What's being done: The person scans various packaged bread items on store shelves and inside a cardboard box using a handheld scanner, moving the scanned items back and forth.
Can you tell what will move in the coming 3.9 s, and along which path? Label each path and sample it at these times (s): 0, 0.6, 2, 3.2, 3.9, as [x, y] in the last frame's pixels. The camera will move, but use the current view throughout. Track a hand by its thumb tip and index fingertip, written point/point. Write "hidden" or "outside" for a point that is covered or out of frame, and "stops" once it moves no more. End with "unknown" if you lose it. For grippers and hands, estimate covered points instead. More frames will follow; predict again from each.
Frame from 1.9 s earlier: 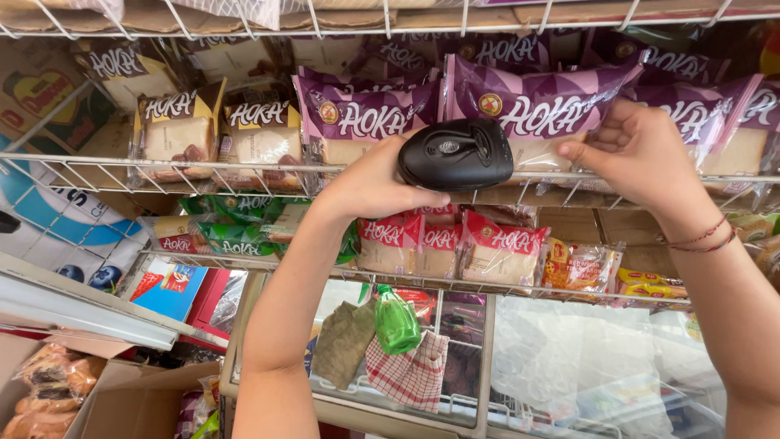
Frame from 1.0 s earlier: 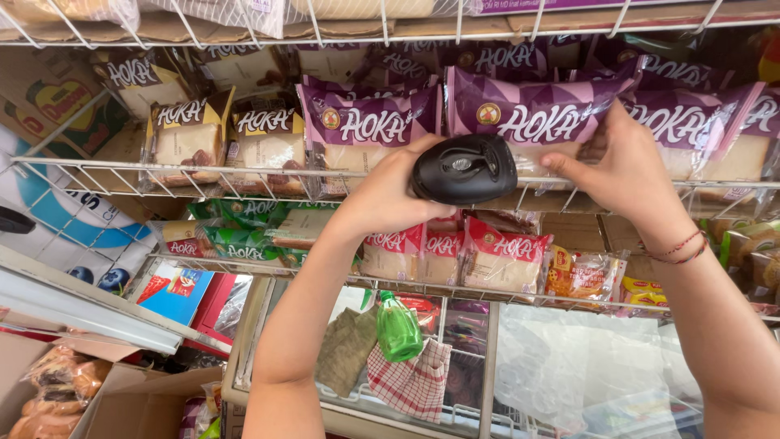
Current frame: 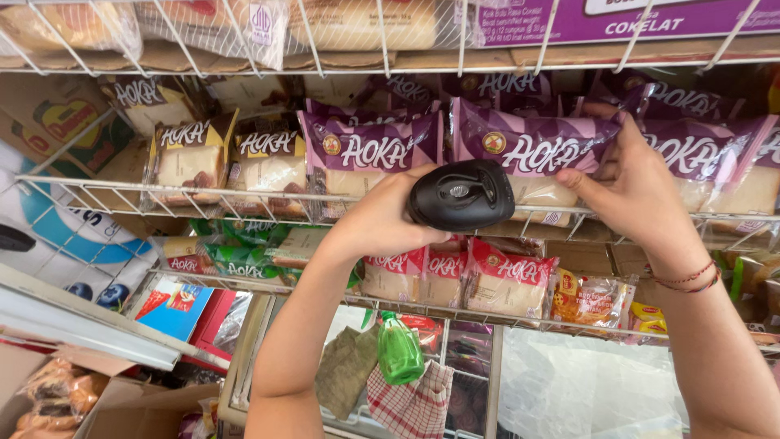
black handheld barcode scanner: [461, 195] [380, 250] outside outside outside
purple Aoka sandwich bread pack: [536, 159] [560, 145] hidden hidden hidden
Aoka bread roll pack with orange-brown label: hidden hidden outside [132, 423] [227, 393]
left hand: [443, 239]/[457, 184] [383, 295]/[371, 243] outside outside outside
right hand: [556, 176]/[593, 115] [621, 184]/[619, 171] outside outside [238, 399]/[245, 379]

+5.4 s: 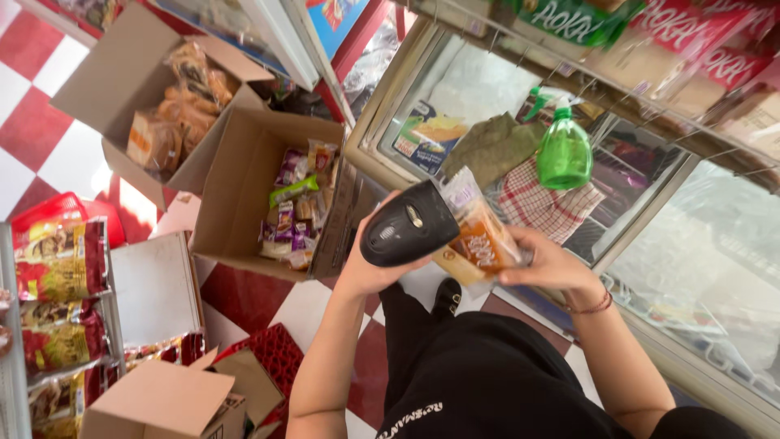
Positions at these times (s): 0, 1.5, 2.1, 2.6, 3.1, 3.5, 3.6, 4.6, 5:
black handheld barcode scanner: [408, 226] [464, 167] hidden hidden hidden hidden hidden hidden hidden
Aoka bread roll pack with orange-brown label: [475, 235] [609, 106] hidden hidden hidden hidden hidden hidden hidden
left hand: [428, 266]/[416, 203] [484, 221]/[490, 91] unknown
right hand: [501, 271]/[492, 227] [618, 154]/[640, 112] unknown

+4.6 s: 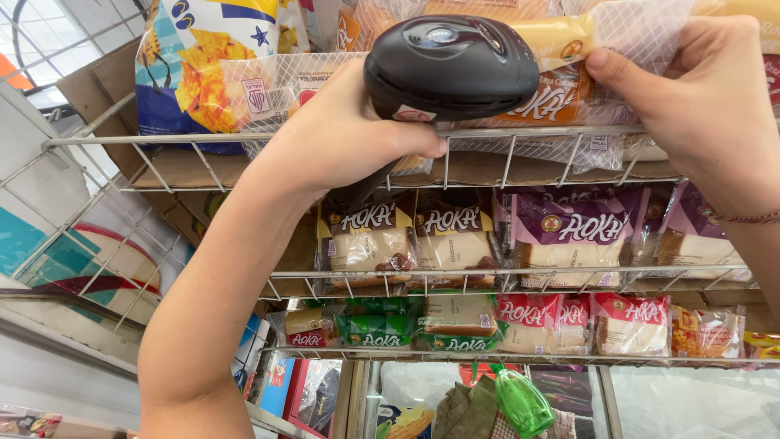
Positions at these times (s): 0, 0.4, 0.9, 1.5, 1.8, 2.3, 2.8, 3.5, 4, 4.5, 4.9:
black handheld barcode scanner: [450, 69] [441, 82] [424, 89] [325, 319] outside outside outside outside outside outside outside
Aoka bread roll pack with orange-brown label: [548, 71] [540, 74] [515, 63] [525, 76] stops
left hand: [438, 150]/[453, 93] [431, 157]/[449, 107] [415, 163]/[429, 104] [340, 357]/[322, 299] outside outside outside outside outside outside outside
right hand: [591, 56]/[588, 42] [576, 78]/[573, 67] [552, 81]/[556, 59] [586, 137]/[659, 84] [437, 417]/[443, 395] outside outside outside outside outside outside

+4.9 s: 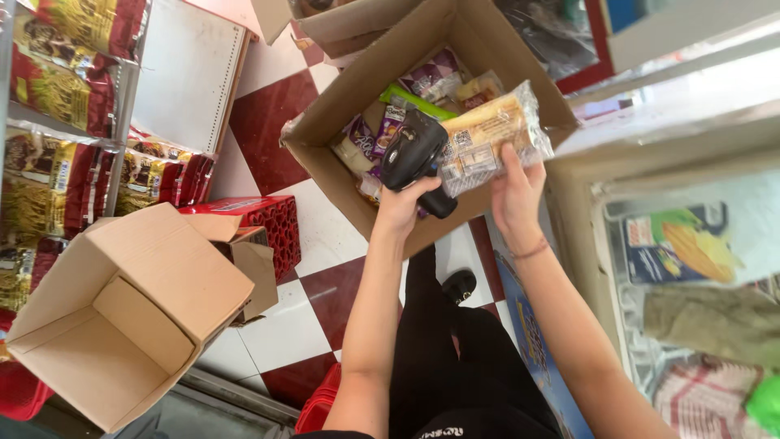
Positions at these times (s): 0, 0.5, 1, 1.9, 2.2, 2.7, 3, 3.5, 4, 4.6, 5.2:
black handheld barcode scanner: [414, 152] [650, 368] outside outside outside outside outside hidden hidden hidden hidden
Aoka bread roll pack with red label: [487, 140] outside outside hidden hidden hidden hidden hidden hidden hidden hidden
left hand: [437, 186]/[429, 149] [641, 423]/[651, 357] outside outside outside outside outside unknown
right hand: [513, 149]/[513, 125] [761, 414]/[754, 341] outside outside outside outside outside unknown

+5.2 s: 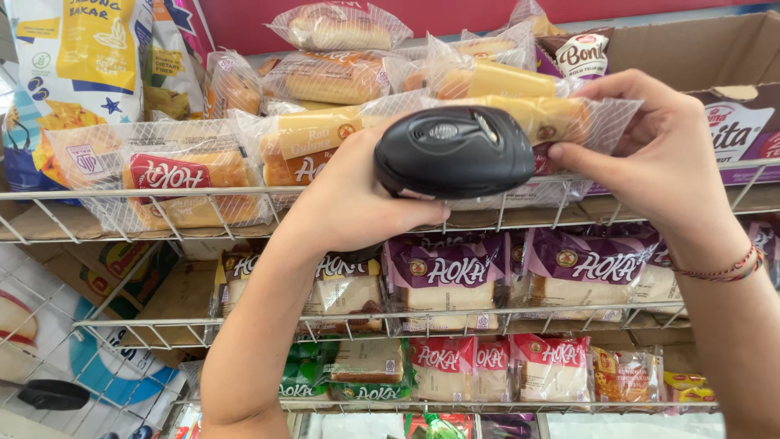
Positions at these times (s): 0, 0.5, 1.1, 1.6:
black handheld barcode scanner: [453, 152] [442, 149] outside outside
Aoka bread roll pack with red label: [536, 132] [516, 125] hidden hidden
left hand: [442, 213]/[461, 137] [437, 205]/[435, 138] outside outside
right hand: [563, 143]/[582, 90] [556, 131]/[595, 71] [418, 404]/[422, 391] outside

